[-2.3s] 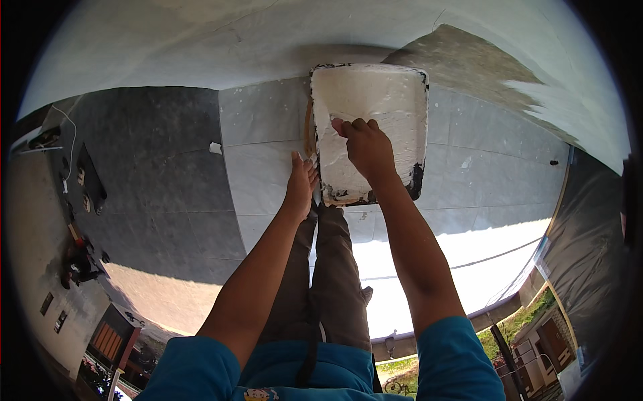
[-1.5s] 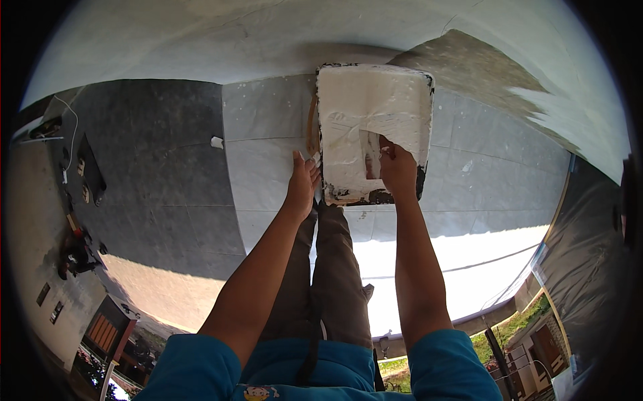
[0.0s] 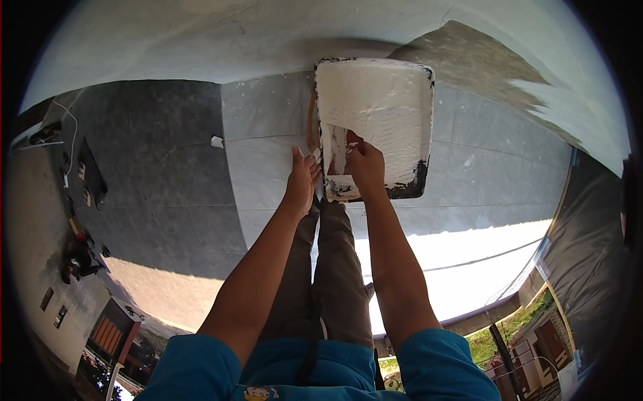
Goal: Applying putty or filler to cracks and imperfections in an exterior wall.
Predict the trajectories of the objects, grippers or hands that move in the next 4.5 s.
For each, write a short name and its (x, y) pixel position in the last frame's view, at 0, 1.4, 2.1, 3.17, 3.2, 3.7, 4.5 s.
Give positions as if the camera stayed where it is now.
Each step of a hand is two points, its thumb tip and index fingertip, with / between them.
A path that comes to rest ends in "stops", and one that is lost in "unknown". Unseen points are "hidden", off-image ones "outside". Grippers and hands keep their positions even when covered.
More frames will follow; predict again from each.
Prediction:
red plastic putty scraper: (340, 150) (325, 148) (359, 142) (370, 150) (371, 148) (348, 154) (369, 149)
right hand: (348, 150)/(349, 149) (333, 155)/(333, 154) (365, 144)/(366, 142) (376, 151)/(375, 147) (376, 150)/(376, 148) (358, 152)/(352, 151) (377, 158)/(375, 150)

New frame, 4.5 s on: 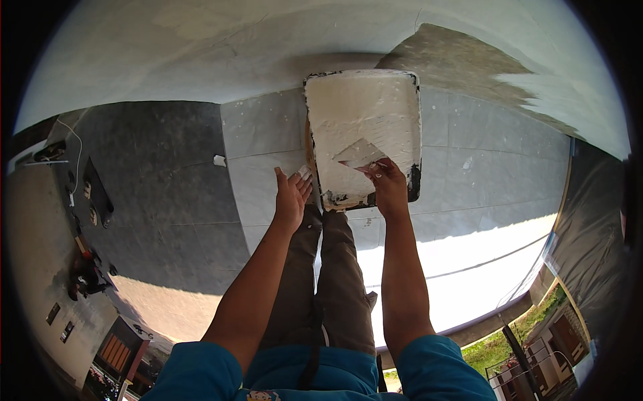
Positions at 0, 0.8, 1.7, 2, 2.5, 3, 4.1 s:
red plastic putty scraper: (364, 158) (377, 161) (437, 137) hidden hidden hidden hidden
right hand: (372, 166)/(370, 158) (385, 170)/(383, 163) (456, 146)/(448, 137) unknown

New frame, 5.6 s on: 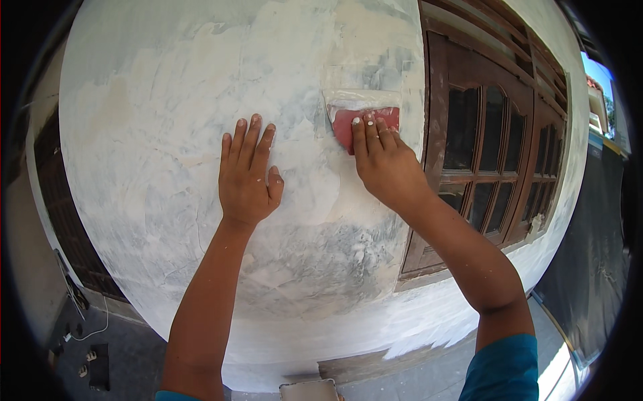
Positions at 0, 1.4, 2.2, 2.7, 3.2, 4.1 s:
red plastic putty scraper: (362, 119) (351, 183) (375, 170) (378, 228) (416, 123) (354, 207)
right hand: (369, 153)/(363, 124) (361, 210)/(352, 183) (398, 189)/(392, 161) (385, 250)/(381, 227) (428, 157)/(423, 131) (361, 227)/(353, 203)

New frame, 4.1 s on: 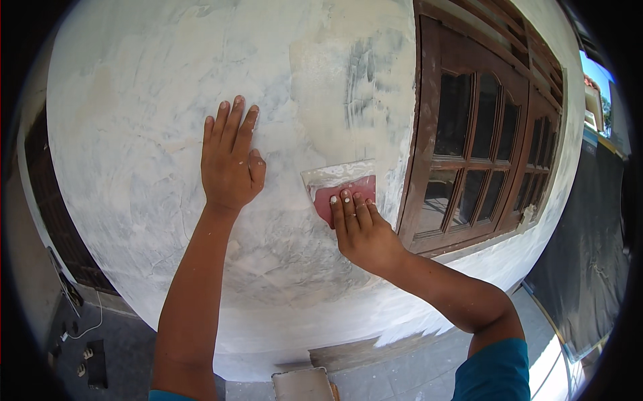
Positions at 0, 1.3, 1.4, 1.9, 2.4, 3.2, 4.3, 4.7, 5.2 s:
red plastic putty scraper: (341, 191) (321, 175) (329, 233) (366, 166) (357, 116) (370, 154) (347, 282) (386, 180) (384, 212)
right hand: (348, 211)/(340, 187) (327, 205)/(319, 181) (333, 257)/(327, 238) (372, 201)/(367, 177) (371, 159)/(368, 127) (382, 198)/(374, 170) (352, 301)/(345, 285) (390, 221)/(385, 198) (398, 243)/(393, 221)

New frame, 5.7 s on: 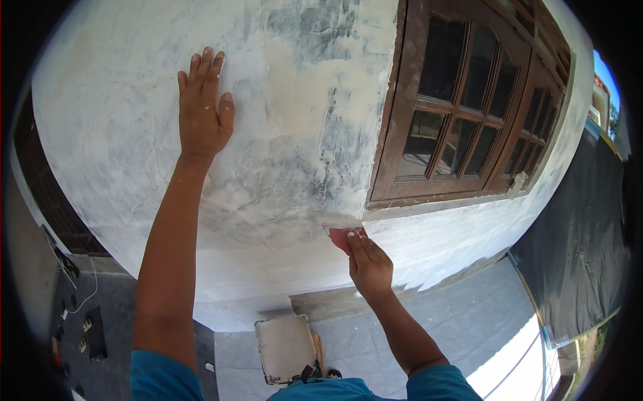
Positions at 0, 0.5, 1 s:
red plastic putty scraper: (344, 235) (325, 327) (316, 347)
left hand: (223, 100)/(224, 62) (286, 330)/(283, 322) (242, 346)/(246, 350)
right hand: (354, 252)/(351, 235) (334, 329)/(330, 325) (325, 350)/(323, 345)

